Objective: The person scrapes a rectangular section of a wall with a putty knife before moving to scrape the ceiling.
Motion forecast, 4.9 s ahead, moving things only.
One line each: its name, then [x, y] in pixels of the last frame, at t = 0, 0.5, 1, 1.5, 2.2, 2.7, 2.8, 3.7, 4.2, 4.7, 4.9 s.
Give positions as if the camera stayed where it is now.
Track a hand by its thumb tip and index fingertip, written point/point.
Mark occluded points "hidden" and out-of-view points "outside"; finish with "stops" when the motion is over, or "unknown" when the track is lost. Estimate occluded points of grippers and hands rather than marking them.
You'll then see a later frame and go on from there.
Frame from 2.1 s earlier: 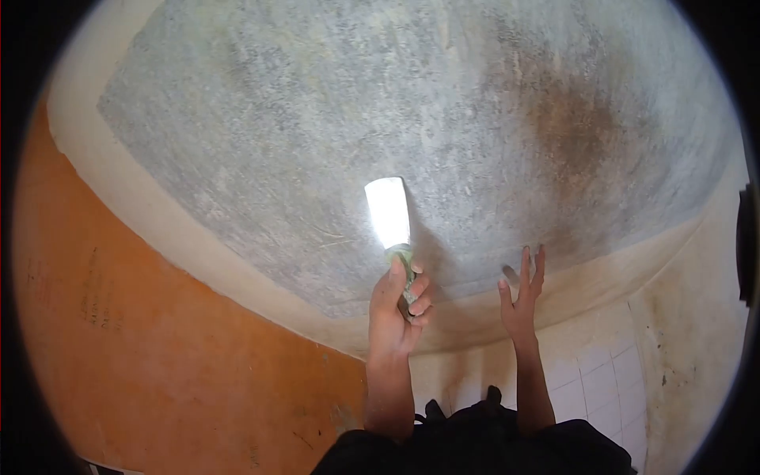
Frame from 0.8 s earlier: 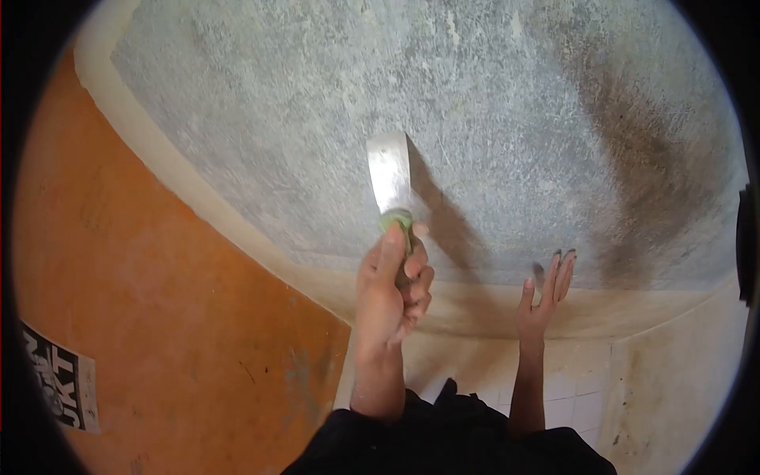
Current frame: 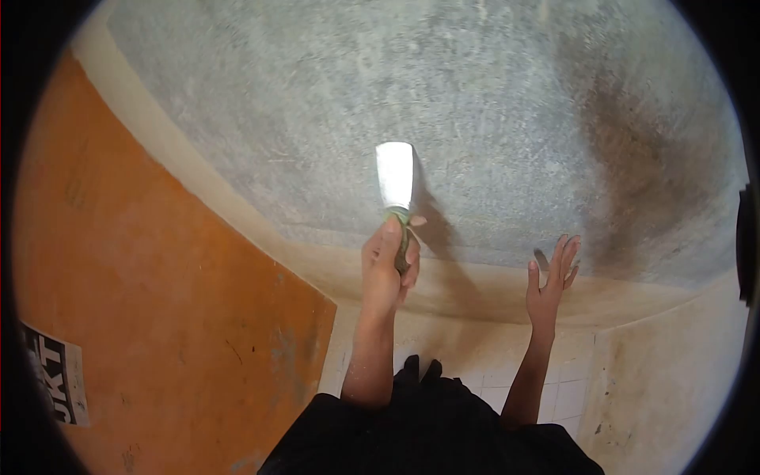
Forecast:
putty knife with green handle: [397, 199] [364, 217] [348, 205] [343, 183] [381, 204] [398, 210] [393, 214] [354, 203] [372, 220] [471, 224] [514, 218]
left hand: [389, 225]/[421, 229] [350, 228]/[384, 227] [338, 218]/[372, 216] [338, 209]/[371, 209] [382, 229]/[388, 223] [282, 209]/[259, 185] [280, 206]/[252, 183] [279, 211]/[252, 186] unknown
right hand: [533, 261]/[564, 236] [534, 260]/[564, 236] [532, 255]/[565, 235] [529, 253]/[565, 235] [380, 264]/[407, 222] [383, 244]/[392, 215] [380, 243]/[385, 214] [350, 236]/[351, 201] [367, 258]/[378, 227] [456, 256]/[476, 230] [498, 253]/[520, 227]

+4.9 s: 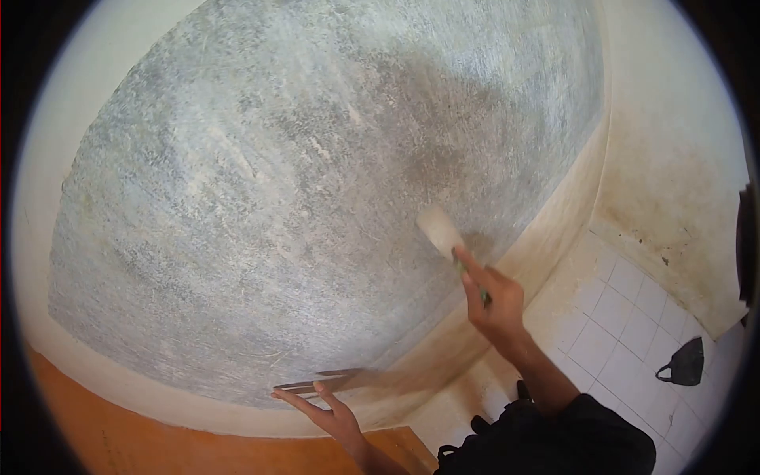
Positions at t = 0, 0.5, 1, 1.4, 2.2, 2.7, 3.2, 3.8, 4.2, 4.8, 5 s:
putty knife with green handle: [452, 248] [440, 145] [493, 186] [534, 177] [533, 154] [535, 147] [520, 228] [512, 253] [507, 254] [550, 190] [564, 182]
left hand: [315, 388]/[276, 391] [357, 361]/[312, 364] [366, 342]/[316, 354] [413, 323]/[368, 340] [457, 270]/[410, 289] [458, 276]/[412, 289] [451, 279]/[409, 290] unknown
right hand: [466, 276]/[461, 249] [457, 179]/[452, 143] [503, 210]/[503, 182] [537, 192]/[537, 171] [540, 173]/[537, 147] [542, 165]/[539, 141] [527, 246]/[525, 226] [515, 268]/[515, 252] [513, 264]/[513, 247] [555, 206]/[556, 189] [566, 192]/[565, 175]

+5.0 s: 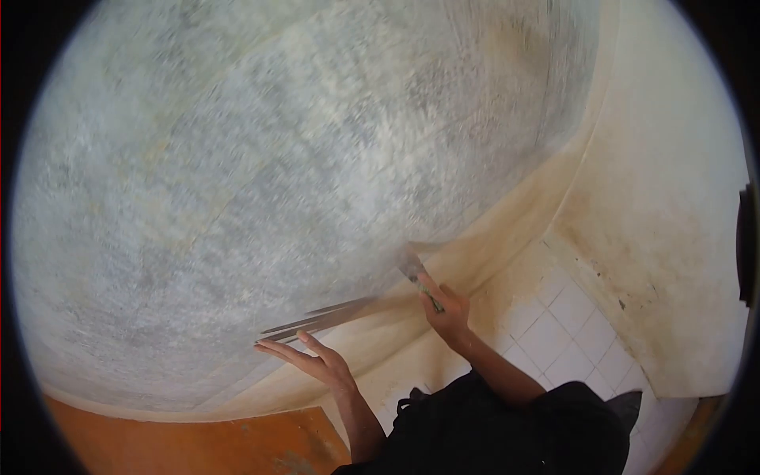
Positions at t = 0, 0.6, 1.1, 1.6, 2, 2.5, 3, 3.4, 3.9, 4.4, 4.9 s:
putty knife with green handle: [416, 275] [473, 199] [477, 127] [498, 112] [497, 93] [509, 87] [514, 78] [525, 51] [531, 1] [546, 23] [532, 10]
right hand: [418, 287]/[418, 269] [474, 218]/[477, 188] [487, 161]/[489, 128] [505, 133]/[504, 101] [510, 128]/[508, 96] [520, 113]/[516, 84] [524, 97]/[518, 70] [535, 69]/[528, 49] [550, 33]/[540, 18] [557, 39]/[547, 18] [545, 34]/[538, 10]

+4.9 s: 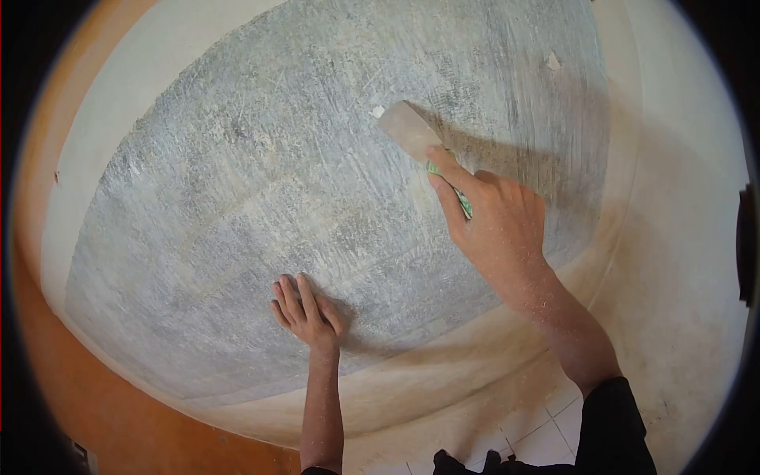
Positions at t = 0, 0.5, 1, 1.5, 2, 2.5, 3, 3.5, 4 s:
putty knife with green handle: [429, 156] [414, 146] [398, 189] [334, 160] [357, 236] [366, 269] [331, 262] [268, 223] [220, 193]
left hand: [316, 299]/[296, 276] [316, 301]/[298, 278] [313, 302]/[300, 278] [308, 312]/[295, 286] [273, 323]/[256, 301] [272, 326]/[256, 302] [270, 331]/[254, 306] stops
right hand: [440, 182]/[440, 152] [430, 175]/[424, 146] [409, 216]/[399, 182] [350, 196]/[340, 163] [369, 269]/[356, 240] [376, 301]/[366, 274] [341, 295]/[328, 267] [282, 250]/[271, 220] [229, 221]/[227, 192]

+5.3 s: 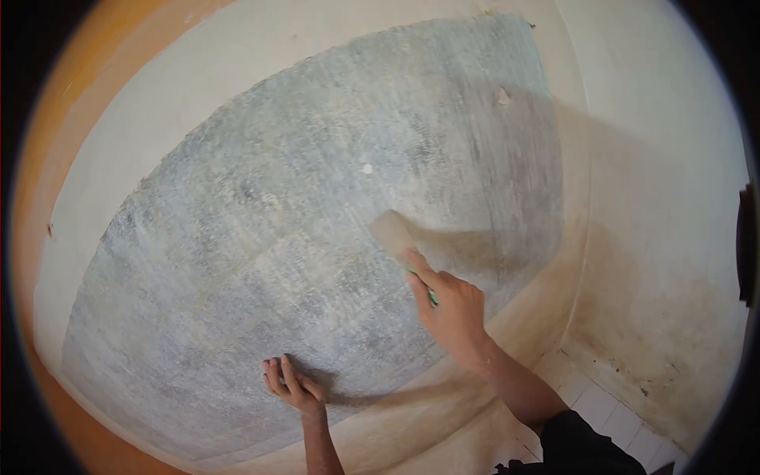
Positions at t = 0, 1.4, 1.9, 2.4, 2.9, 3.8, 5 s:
putty knife with green handle: [405, 255] [483, 316] [474, 296] [462, 352] [453, 344] [424, 361] [446, 378]
left hand: [293, 375]/[280, 358] [368, 373]/[327, 379] [364, 377]/[327, 384] [360, 382]/[326, 387] [358, 385]/[327, 389] [341, 407]/[311, 403] [347, 403]/[316, 399]
right hand: [409, 276]/[408, 247] [483, 327]/[483, 310] [474, 319]/[473, 301] [466, 363]/[462, 350] [457, 358]/[452, 346] [432, 378]/[424, 368] [451, 385]/[451, 394]

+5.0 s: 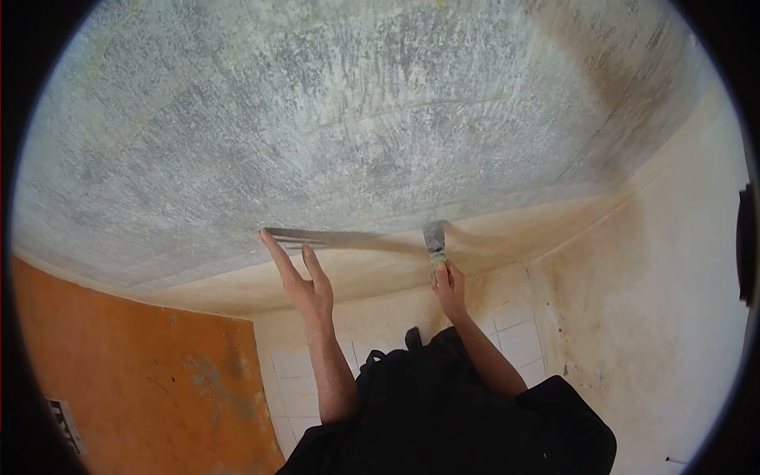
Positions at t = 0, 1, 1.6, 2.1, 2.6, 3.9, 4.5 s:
putty knife with green handle: [437, 252] [457, 244] [464, 243] [468, 243] [468, 235] [470, 238] [448, 235]
right hand: [439, 264]/[434, 273] [458, 261]/[456, 274] [464, 257]/[461, 268] [471, 258]/[472, 261] [470, 253]/[471, 255] [476, 254]/[477, 252] [459, 251]/[463, 250]

